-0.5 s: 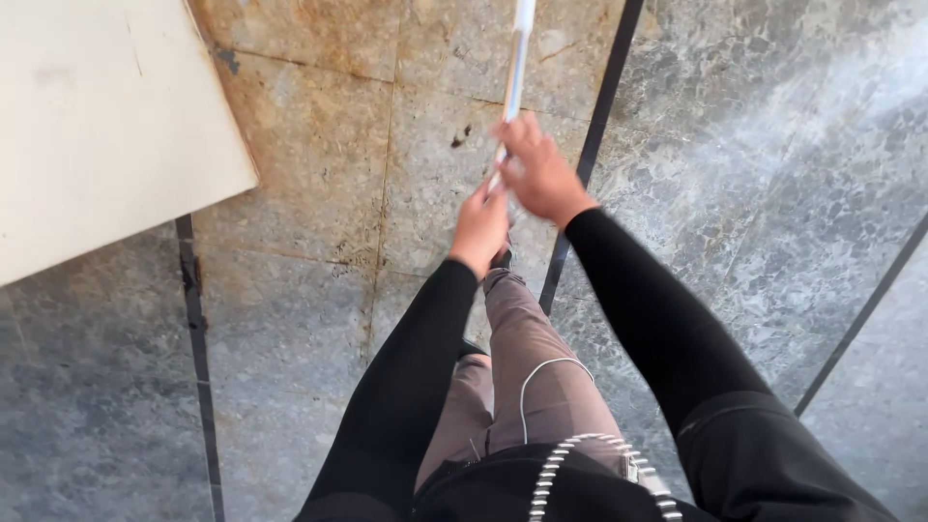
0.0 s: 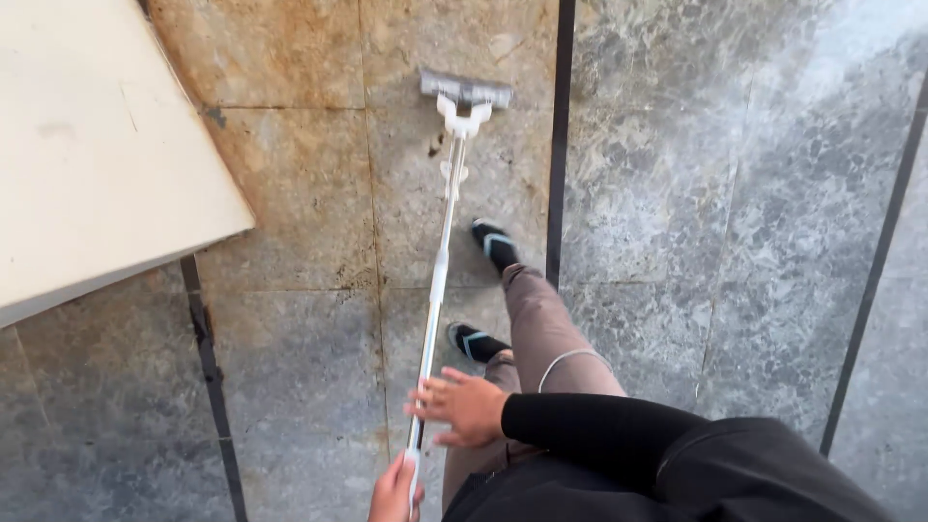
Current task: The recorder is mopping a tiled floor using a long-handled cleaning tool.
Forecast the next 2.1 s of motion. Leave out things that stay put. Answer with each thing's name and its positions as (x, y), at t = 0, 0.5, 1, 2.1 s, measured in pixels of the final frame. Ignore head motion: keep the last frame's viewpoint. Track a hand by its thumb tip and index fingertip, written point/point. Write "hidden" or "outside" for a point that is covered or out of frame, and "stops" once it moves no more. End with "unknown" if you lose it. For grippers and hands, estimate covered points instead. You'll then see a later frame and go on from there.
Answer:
long-handled white and silver sponge mop: (439, 276) (501, 116) (552, 74) (593, 18)
left hand: (411, 457)/(415, 445) (465, 291)/(475, 293) (523, 246)/(526, 238) (572, 160)/(583, 178)
right hand: (438, 436)/(407, 400) (474, 253)/(465, 221) (539, 215)/(525, 199) (613, 185)/(593, 169)

